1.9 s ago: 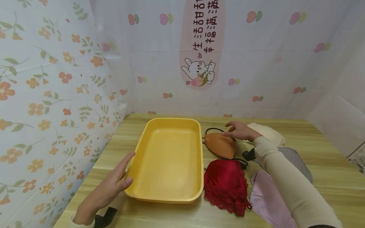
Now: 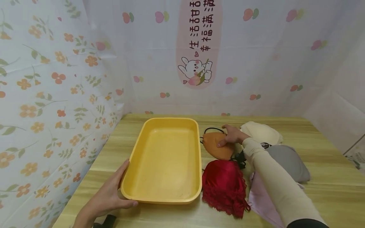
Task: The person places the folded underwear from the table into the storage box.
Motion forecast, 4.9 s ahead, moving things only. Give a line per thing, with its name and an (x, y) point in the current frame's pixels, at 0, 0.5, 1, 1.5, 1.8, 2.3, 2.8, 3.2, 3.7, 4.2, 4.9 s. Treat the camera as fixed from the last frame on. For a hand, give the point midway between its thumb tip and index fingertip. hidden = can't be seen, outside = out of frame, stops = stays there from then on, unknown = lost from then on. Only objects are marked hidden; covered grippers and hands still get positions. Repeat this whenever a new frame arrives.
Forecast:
orange bra with black straps: (218, 145) (218, 141) (221, 139) (223, 135) (224, 131) (222, 125) (212, 121) (203, 117) (187, 117) (175, 127) (162, 133)
right hand: (222, 136) (219, 133) (224, 130) (228, 125) (230, 121) (230, 114) (221, 110) (212, 106) (196, 106) (181, 117) (169, 123)

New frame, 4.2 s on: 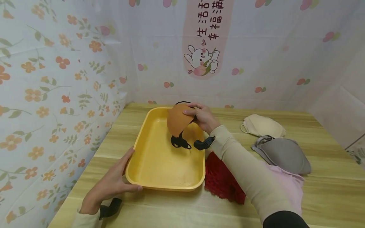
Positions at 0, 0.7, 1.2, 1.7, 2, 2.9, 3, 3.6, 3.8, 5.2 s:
orange bra with black straps: (180, 118) (167, 124) (164, 130) stops
right hand: (186, 108) (174, 114) (170, 121) (172, 125) (172, 126) (184, 121) (187, 121) (216, 133) (224, 139) (284, 179)

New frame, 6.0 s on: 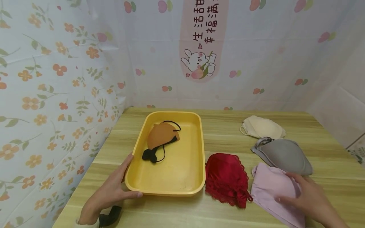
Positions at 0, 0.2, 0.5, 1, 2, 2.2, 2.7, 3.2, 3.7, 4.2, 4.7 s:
folded light pink bra: (277, 191) (277, 191) (277, 193) (273, 192) (279, 190) (275, 181) (258, 164) (243, 151) (219, 143) (207, 136) (199, 131)
right hand: (285, 185) (284, 185) (282, 185) (281, 181) (289, 171) (290, 165) (278, 148) (259, 135) (229, 128) (216, 120) (206, 115)

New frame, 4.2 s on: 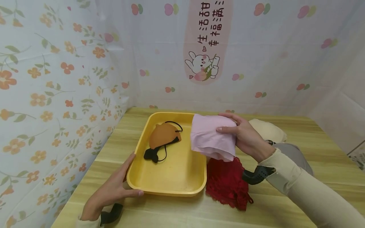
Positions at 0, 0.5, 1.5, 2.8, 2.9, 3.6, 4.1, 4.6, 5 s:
folded light pink bra: (213, 136) (204, 131) (180, 123) (163, 127) (163, 128) (161, 134) (162, 135) (165, 134) (165, 134)
right hand: (219, 122) (209, 116) (188, 109) (173, 118) (173, 119) (168, 124) (168, 125) (174, 126) (179, 128)

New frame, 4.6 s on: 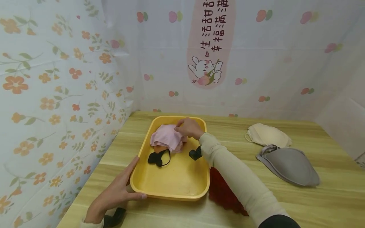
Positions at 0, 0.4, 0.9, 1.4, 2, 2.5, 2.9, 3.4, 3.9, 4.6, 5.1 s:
red lace bra: (224, 193) (224, 193) (224, 193) (224, 193) (224, 193) (231, 182) (229, 182) (229, 181) (232, 179) (236, 173) (233, 162)
right hand: (177, 129) (182, 131) (201, 137) (218, 158) (231, 168) (231, 172) (230, 174) (229, 172) (234, 166) (242, 159) (243, 146)

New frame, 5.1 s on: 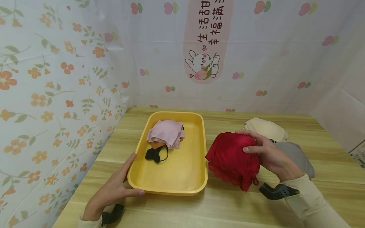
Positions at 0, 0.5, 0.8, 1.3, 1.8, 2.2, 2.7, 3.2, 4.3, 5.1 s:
red lace bra: (233, 158) (218, 147) (206, 143) (190, 136) (173, 130) (170, 128) (165, 131) stops
right hand: (241, 141) (227, 129) (217, 125) (201, 120) (186, 117) (181, 116) (174, 120) (174, 122) (181, 123) (200, 130)

